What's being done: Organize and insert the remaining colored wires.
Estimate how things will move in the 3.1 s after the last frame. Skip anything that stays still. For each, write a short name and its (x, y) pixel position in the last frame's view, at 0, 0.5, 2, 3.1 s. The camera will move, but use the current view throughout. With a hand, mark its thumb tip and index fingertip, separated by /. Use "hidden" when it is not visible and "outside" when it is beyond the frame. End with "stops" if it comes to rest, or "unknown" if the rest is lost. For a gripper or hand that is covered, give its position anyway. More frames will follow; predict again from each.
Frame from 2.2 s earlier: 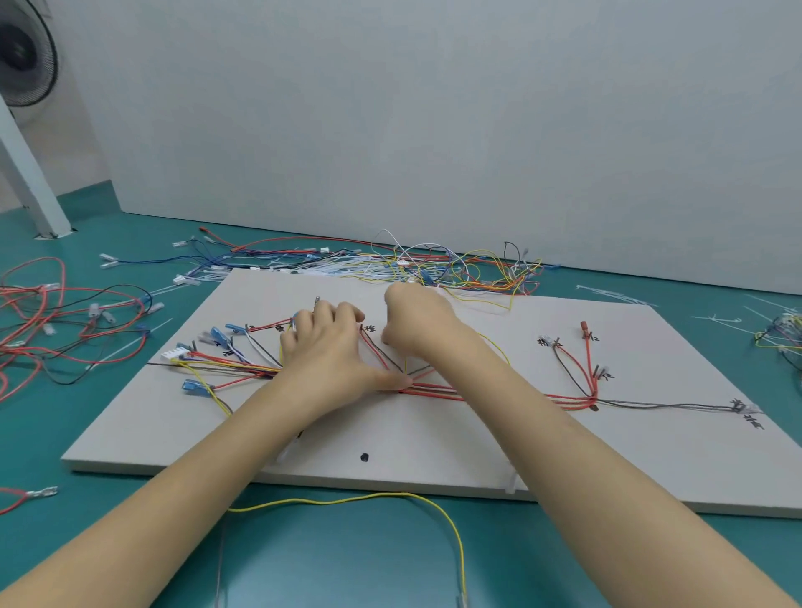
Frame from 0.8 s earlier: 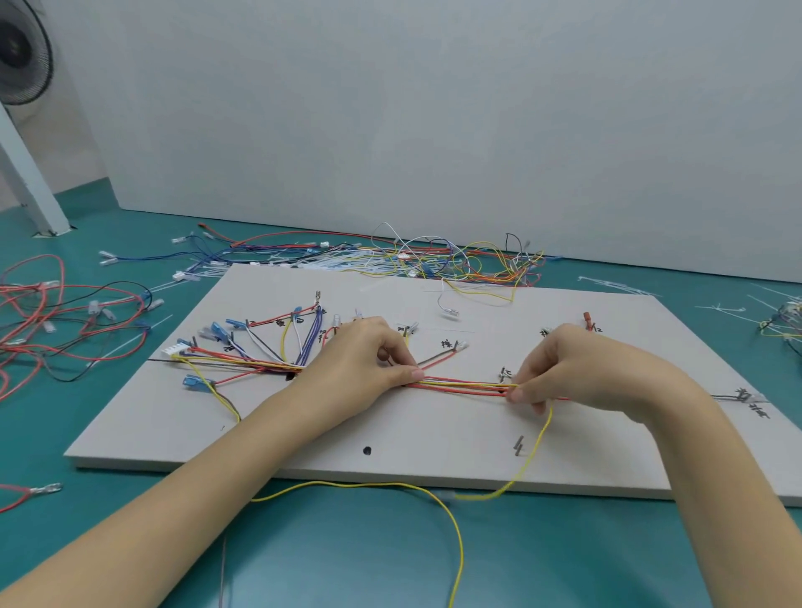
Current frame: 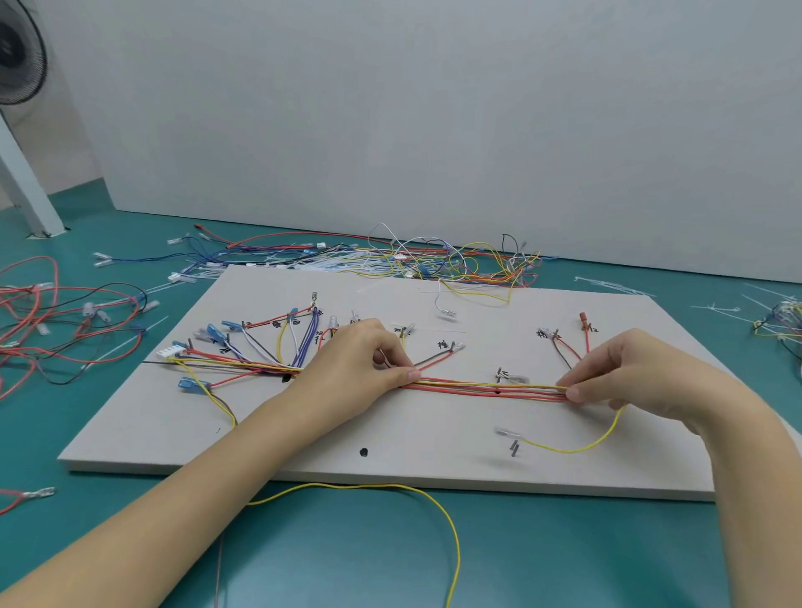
long yellow wire: (451, 382) (454, 387) (454, 395) (399, 374)
left hand: (420, 374)/(414, 375) (419, 374)/(415, 377) (406, 356)/(398, 360) (361, 344)/(363, 333)
right hand: (573, 400)/(562, 397) (602, 365)/(607, 383) (583, 381)/(590, 397) (543, 349)/(547, 379)

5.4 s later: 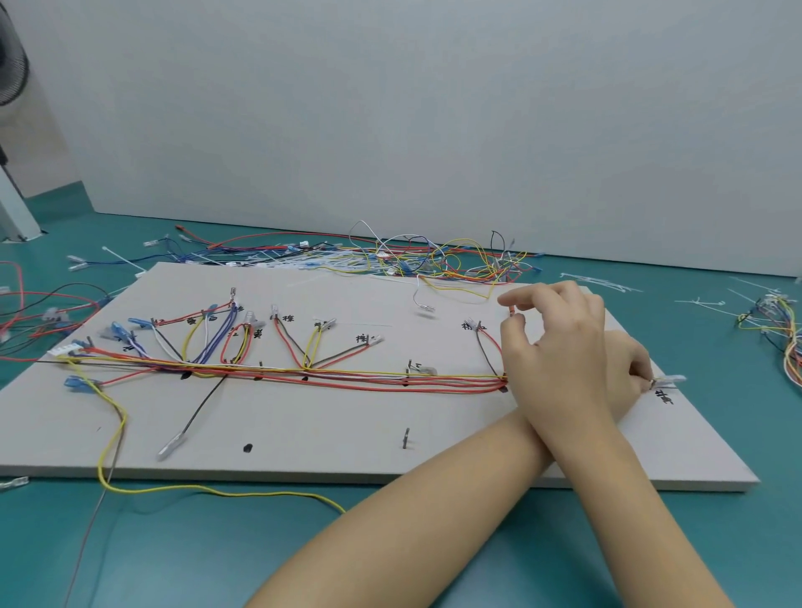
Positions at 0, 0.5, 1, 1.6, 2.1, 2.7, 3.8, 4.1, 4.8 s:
white wiring board: (360, 370) (360, 370) (360, 370) (363, 373) (403, 383) (510, 391) stops
white cable tie: hidden hidden hidden hidden hidden hidden (417, 298) (389, 324) (392, 319)
right hand: (520, 316)/(501, 300) (537, 314)/(519, 305) (508, 307)/(490, 302) (408, 351)/(427, 365) (442, 365)/(469, 369) (553, 347)/(573, 360) (409, 319)/(407, 304) (383, 319)/(377, 318) (408, 287)/(400, 296)

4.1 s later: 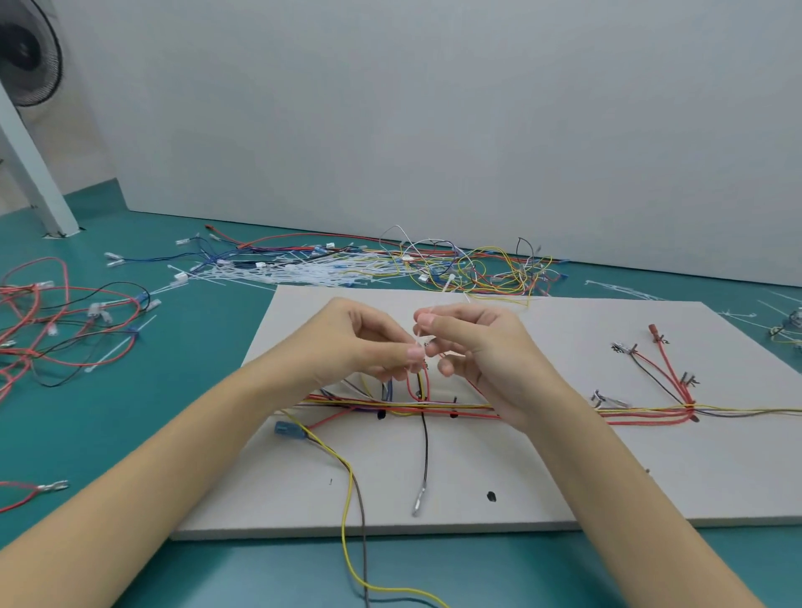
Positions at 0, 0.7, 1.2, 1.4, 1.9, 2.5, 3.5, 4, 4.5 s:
yellow wire with clear terminal: (348, 564) (348, 564) (348, 564) (348, 564) (348, 564) (348, 564) (348, 564) (349, 568) (424, 531)
white cable tie: (426, 328) (428, 323) (431, 324) (414, 326) (383, 354) (386, 349) (374, 377) stops
left hand: (422, 357)/(421, 360) (419, 365)/(411, 366) (383, 400)/(369, 386) (365, 425)/(365, 392) (363, 418)/(359, 388) (359, 412)/(378, 386) (358, 412)/(362, 382) (324, 468)/(346, 438) (357, 417)/(354, 406)
right hand: (419, 323)/(413, 322) (444, 292)/(436, 301) (448, 308)/(439, 304) (435, 315)/(424, 306) (398, 335)/(384, 328) (401, 328)/(390, 319) (373, 373)/(374, 359) (375, 356)/(374, 367) (380, 353)/(378, 365)

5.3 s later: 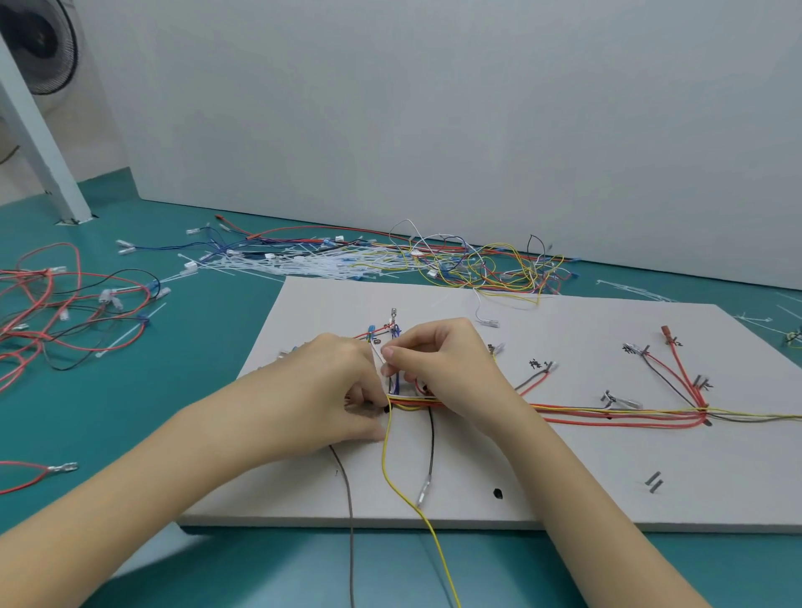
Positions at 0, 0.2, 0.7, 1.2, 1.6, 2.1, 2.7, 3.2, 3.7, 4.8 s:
left hand: (388, 425)/(378, 412) (379, 448)/(382, 416) (372, 450)/(393, 412) (378, 447)/(383, 424) (379, 418)/(366, 436) (373, 359)/(374, 380) (376, 382)/(396, 370) (374, 375)/(342, 360) (379, 377)/(342, 362) (385, 367)/(391, 363)

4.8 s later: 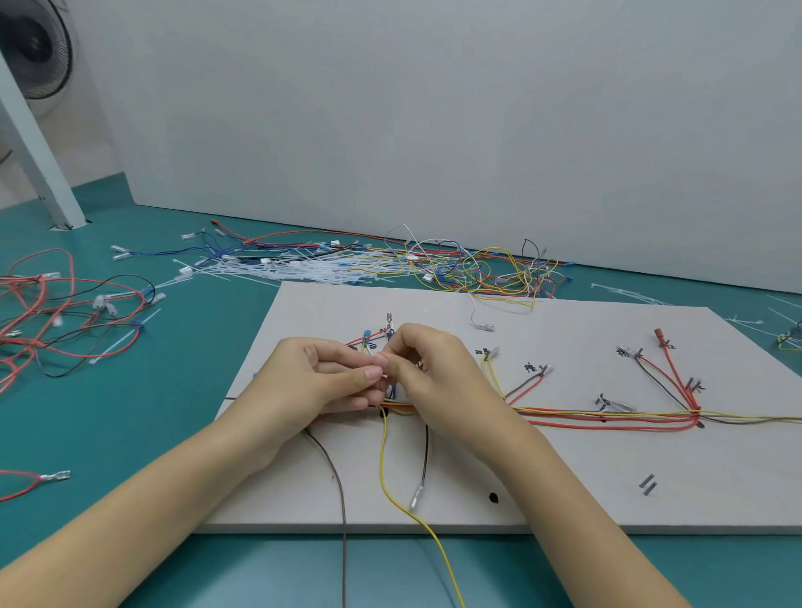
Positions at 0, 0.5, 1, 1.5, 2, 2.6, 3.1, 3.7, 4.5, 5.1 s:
left hand: (380, 372)/(386, 368) (379, 377)/(382, 381) (379, 397)/(380, 399) (386, 396)/(388, 397) (381, 401)/(380, 410) (383, 401)/(388, 399) (375, 398)/(381, 399) (391, 396)/(390, 403) (390, 395)/(395, 400) (389, 389)/(395, 376)
right hand: (379, 354)/(382, 369) (374, 351)/(382, 364) (369, 357)/(372, 358) (372, 362)/(371, 370) (366, 375)/(366, 378) (431, 312)/(420, 310) (426, 311)/(426, 324) (431, 307)/(418, 300) (453, 313)/(442, 319) (456, 317)/(449, 327)

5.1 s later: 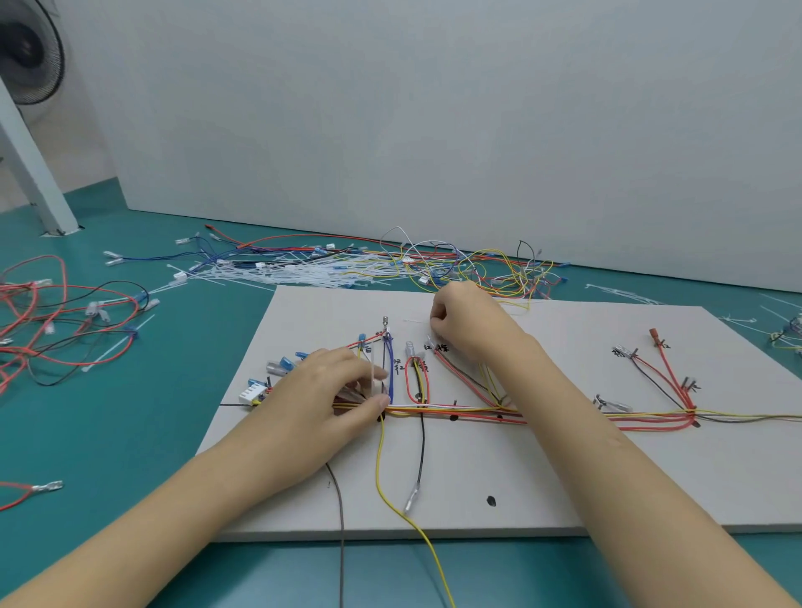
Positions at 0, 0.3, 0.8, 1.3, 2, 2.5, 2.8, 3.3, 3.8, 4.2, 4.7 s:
white cable tie: (426, 321) (426, 325) (422, 287) (434, 311) (436, 347) (457, 371) (473, 365) (445, 382) (415, 374) (405, 387) (411, 388)
left hand: (386, 393)/(391, 380) (383, 363)/(384, 346) (406, 303)/(418, 319) (413, 337)/(420, 338) (402, 343)/(406, 348) (410, 387)/(411, 382) (411, 387)/(411, 379) (406, 385)/(407, 384) (399, 383)/(396, 390) (396, 380)/(379, 388) (409, 380)/(390, 390)
right hand: (452, 320)/(445, 330) (444, 320)/(450, 325) (419, 290)/(418, 291) (435, 301)/(429, 305) (460, 334)/(451, 345) (495, 352)/(493, 364) (512, 346)/(510, 357) (457, 364)/(454, 379) (416, 360)/(420, 366) (408, 387)/(409, 390) (411, 388)/(417, 400)

